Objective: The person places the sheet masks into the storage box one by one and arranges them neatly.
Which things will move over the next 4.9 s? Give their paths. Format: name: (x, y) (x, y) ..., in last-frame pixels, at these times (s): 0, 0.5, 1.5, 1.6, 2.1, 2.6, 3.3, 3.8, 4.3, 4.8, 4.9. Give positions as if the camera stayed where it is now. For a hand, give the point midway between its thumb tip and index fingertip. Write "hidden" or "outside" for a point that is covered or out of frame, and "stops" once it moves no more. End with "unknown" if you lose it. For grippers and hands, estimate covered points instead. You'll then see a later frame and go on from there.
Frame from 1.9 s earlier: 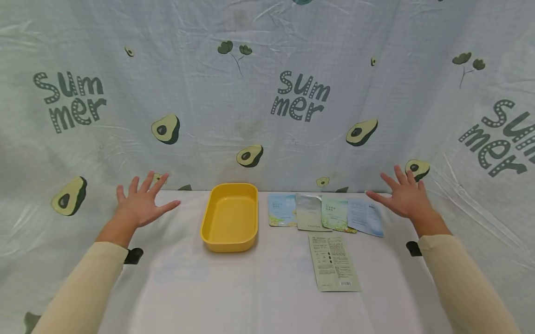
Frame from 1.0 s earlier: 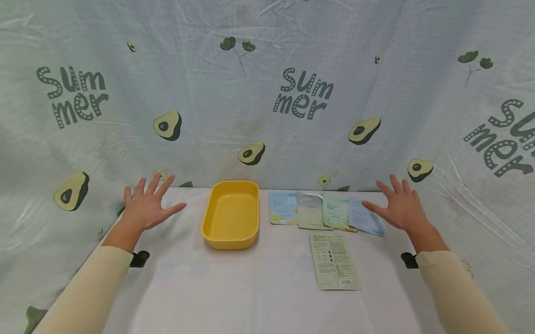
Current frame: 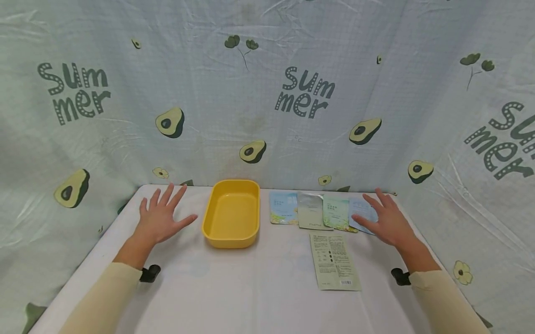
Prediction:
left hand: (187, 201) (187, 205) (200, 213) stops
right hand: (357, 207) (350, 212) (338, 227) (338, 228) (336, 228) (335, 232) (334, 237) stops

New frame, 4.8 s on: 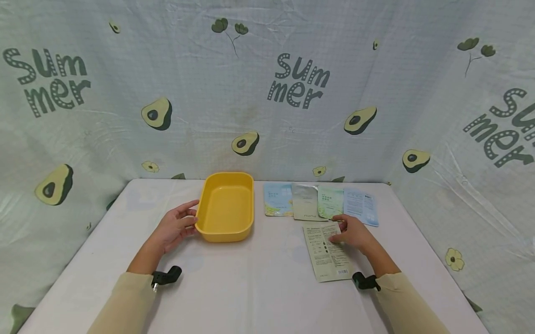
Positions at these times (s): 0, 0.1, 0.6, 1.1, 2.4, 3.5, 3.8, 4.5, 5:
pale green sheet mask packet with printed text: (328, 252) (327, 253) (329, 252) (329, 252) (321, 252) (308, 250) (303, 248) (292, 242) (284, 236)
right hand: (327, 229) (327, 229) (327, 228) (326, 230) (321, 228) (310, 225) (306, 224) (295, 218) (288, 213)

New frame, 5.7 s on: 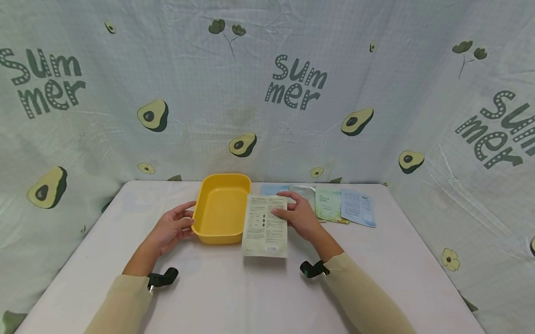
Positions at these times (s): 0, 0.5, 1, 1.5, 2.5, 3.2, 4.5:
pale green sheet mask packet with printed text: (266, 225) (253, 219) (242, 213) (230, 207) (224, 205) (224, 208) (225, 211)
right hand: (271, 202) (259, 195) (248, 191) (236, 185) (228, 182) (227, 189) (235, 190)

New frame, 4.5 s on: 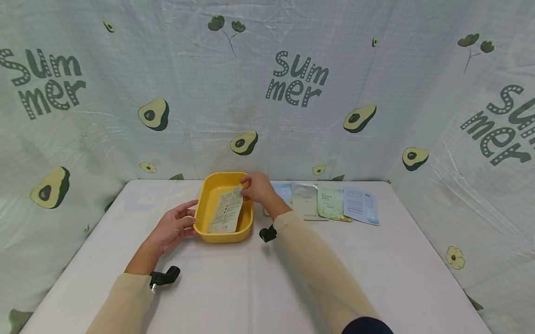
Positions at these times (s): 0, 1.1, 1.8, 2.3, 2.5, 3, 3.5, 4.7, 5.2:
right hand: (236, 189) (251, 193) (278, 199) (295, 206) (302, 206) (324, 201) (346, 195) (367, 187) (371, 192)

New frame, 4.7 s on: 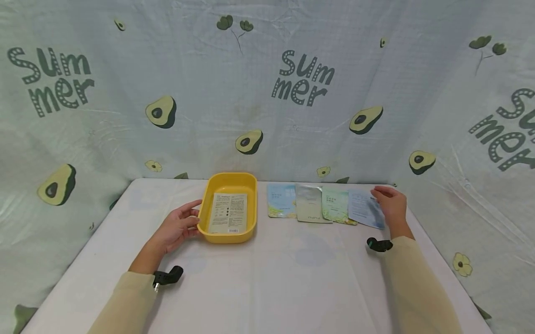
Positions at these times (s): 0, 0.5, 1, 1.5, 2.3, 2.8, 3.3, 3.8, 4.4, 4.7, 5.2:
right hand: (371, 188) (375, 193) (373, 197) (373, 199) (374, 200) (377, 202) (369, 202) stops

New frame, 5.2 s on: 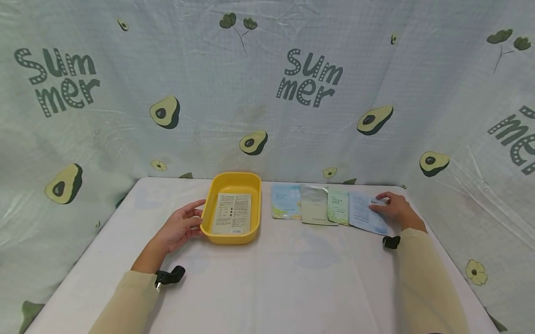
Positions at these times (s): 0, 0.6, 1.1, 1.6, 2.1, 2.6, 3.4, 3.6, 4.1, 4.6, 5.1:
glossy light blue sheet mask packet: (368, 212) (365, 215) (364, 215) (362, 218) (357, 223) (352, 229) (331, 237) (325, 238) (310, 240) (296, 239) (281, 232)
right hand: (371, 204) (372, 205) (371, 203) (368, 205) (363, 208) (357, 212) (336, 217) (330, 218) (313, 219) (298, 217) (285, 212)

